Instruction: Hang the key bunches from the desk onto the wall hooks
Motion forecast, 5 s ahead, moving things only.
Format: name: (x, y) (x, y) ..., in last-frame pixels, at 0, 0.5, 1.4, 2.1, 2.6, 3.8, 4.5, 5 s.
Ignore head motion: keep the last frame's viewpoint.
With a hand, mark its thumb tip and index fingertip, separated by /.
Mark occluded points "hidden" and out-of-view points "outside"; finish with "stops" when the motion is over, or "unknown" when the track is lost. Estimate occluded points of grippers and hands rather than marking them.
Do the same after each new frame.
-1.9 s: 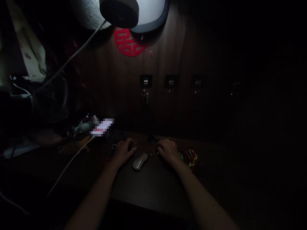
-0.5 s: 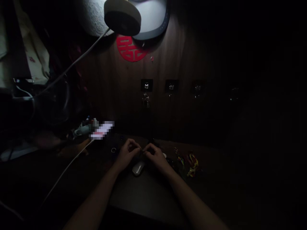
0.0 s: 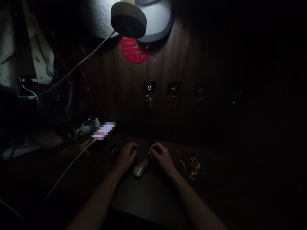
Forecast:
small key bunch with yellow tag: (150, 151) (156, 142) (148, 97) (149, 102) stops
black car key: (152, 143) (152, 143) (152, 143) (152, 143) (152, 143) (152, 143) (155, 147) (162, 145)
left hand: (135, 150)/(138, 149) (131, 153)/(135, 149) (131, 152)/(134, 150) (131, 152)/(134, 151) (131, 153)/(134, 151) (145, 150)/(146, 144) (153, 153)/(154, 151) (159, 146)/(156, 145)
right hand: (152, 149)/(151, 150) (155, 136)/(156, 138) (147, 95)/(148, 95) (150, 102)/(150, 100) (164, 125)/(163, 124) (188, 152)/(187, 152) (183, 153)/(180, 153) (178, 152)/(173, 148)

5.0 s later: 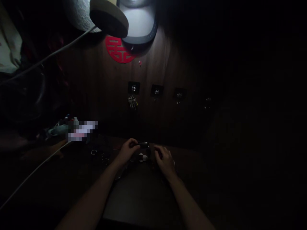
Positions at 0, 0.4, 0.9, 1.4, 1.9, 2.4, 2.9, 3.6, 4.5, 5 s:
black car key: (143, 145) (147, 147) (151, 151) (158, 122) (154, 104) (152, 109) stops
dark key bunch with silver blade: (153, 165) (153, 165) (153, 165) (153, 165) (153, 165) (153, 165) (153, 165) (153, 165) (151, 162) (149, 160)
left hand: (139, 146)/(137, 145) (142, 148)/(138, 146) (135, 142)/(135, 143) (130, 145)/(131, 146) (130, 146)/(132, 147) (130, 146)/(132, 147) (130, 147)/(132, 147) (131, 147)/(132, 148) (150, 168)/(161, 167) (147, 162)/(150, 159)
right hand: (156, 151)/(153, 147) (149, 152)/(151, 148) (156, 146)/(154, 148) (159, 116)/(159, 119) (157, 96)/(158, 99) (156, 101)/(155, 103) (156, 113)/(156, 112) (162, 144)/(160, 141) (164, 153)/(160, 151) (164, 153)/(158, 151)

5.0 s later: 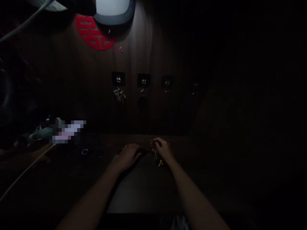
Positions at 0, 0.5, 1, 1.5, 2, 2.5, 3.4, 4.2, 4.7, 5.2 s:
dark key bunch with silver blade: (143, 151) (136, 138) (136, 139) (139, 148) (142, 145) (143, 149) (147, 143) (142, 103) (141, 104) (141, 100)
left hand: (140, 154)/(144, 150) (134, 137)/(138, 141) (136, 141)/(137, 143) (136, 140)/(138, 143) (146, 152)/(144, 139) (143, 145)/(143, 144) (136, 139)/(141, 142) (120, 132)/(122, 133) (118, 132)/(120, 133) (118, 132)/(119, 133)
right hand: (156, 142)/(151, 142) (151, 142)/(146, 139) (139, 151)/(133, 146) (142, 145)/(141, 143) (146, 139)/(149, 139) (147, 137)/(149, 139) (148, 131)/(151, 130) (142, 93)/(145, 92) (142, 94)/(145, 94) (146, 108)/(145, 109)

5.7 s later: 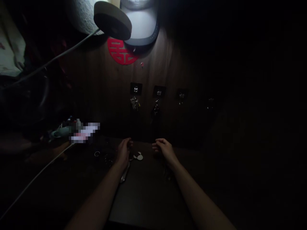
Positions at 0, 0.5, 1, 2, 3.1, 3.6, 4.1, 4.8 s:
grey fob keyring with white round tags: (126, 171) (126, 171) (130, 171) (155, 162) (157, 166) (151, 161) (152, 158) (161, 137)
left hand: (129, 139)/(130, 139) (135, 152)/(132, 154) (139, 152)/(137, 157) (151, 155)/(152, 145) (150, 151)/(152, 146) (147, 146)/(146, 141) (146, 146)/(148, 145) (139, 147)/(141, 146)
right hand: (156, 141)/(156, 141) (151, 158)/(147, 157) (151, 157)/(147, 156) (152, 151)/(151, 149) (155, 148)/(152, 151) (153, 149)/(152, 152) (157, 147)/(156, 148) (167, 127)/(166, 129)

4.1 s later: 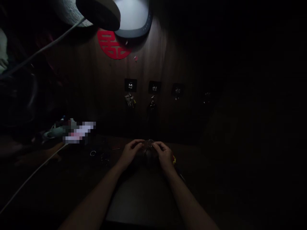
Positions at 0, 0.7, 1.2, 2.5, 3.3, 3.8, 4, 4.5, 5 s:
grey fob keyring with white round tags: (149, 156) (158, 134) (151, 114) stops
key on yellow cord: (174, 160) (174, 160) (174, 160) (174, 160) (174, 160) (171, 168) (167, 172) (158, 160) (147, 150)
key bunch with red cord: (166, 159) (166, 159) (166, 159) (166, 159) (166, 159) (165, 158) (161, 160) (150, 159) (139, 152)
key bunch with green and orange charms: hidden (165, 168) (165, 168) (165, 168) (165, 168) (166, 166) (161, 169) (152, 172) (139, 164)
left hand: (142, 144)/(145, 142) (136, 144)/(137, 144) (135, 145)/(137, 145) (136, 146)/(138, 145) (137, 147)/(139, 147) (139, 149)/(142, 149) (144, 153)/(146, 151) (141, 159)/(146, 156) (132, 151)/(136, 146)
right hand: (153, 144)/(152, 146) (163, 124)/(162, 126) (157, 103)/(157, 106) (156, 111)/(155, 113) (171, 140)/(170, 141) (170, 153)/(168, 152) (161, 154)/(159, 152) (158, 152)/(156, 148) (156, 155)/(154, 154)

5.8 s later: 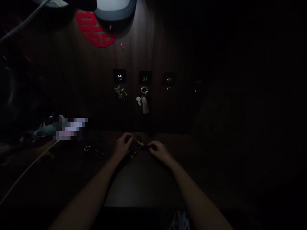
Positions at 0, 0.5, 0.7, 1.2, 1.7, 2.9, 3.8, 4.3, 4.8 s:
key on yellow cord: (141, 144) (155, 152) (160, 154) stops
key bunch with red cord: (134, 144) (133, 144) (133, 145) (134, 147) (139, 146) (141, 141) (157, 139) (189, 109) (196, 103)
left hand: (133, 137)/(134, 138) (124, 136)/(124, 134) (125, 139)/(128, 133) (130, 143)/(136, 140) (123, 142)/(127, 138) (137, 136)/(141, 134) (137, 136)/(139, 136) (136, 141)/(139, 142) (137, 141)/(139, 142)
right hand: (150, 149)/(147, 147) (162, 145)/(157, 146) (162, 144)/(156, 144) (138, 154)/(134, 149) (149, 147)/(149, 151) (148, 141)/(146, 137) (159, 130)/(159, 133) (190, 102)/(193, 103) (198, 93)/(200, 94)

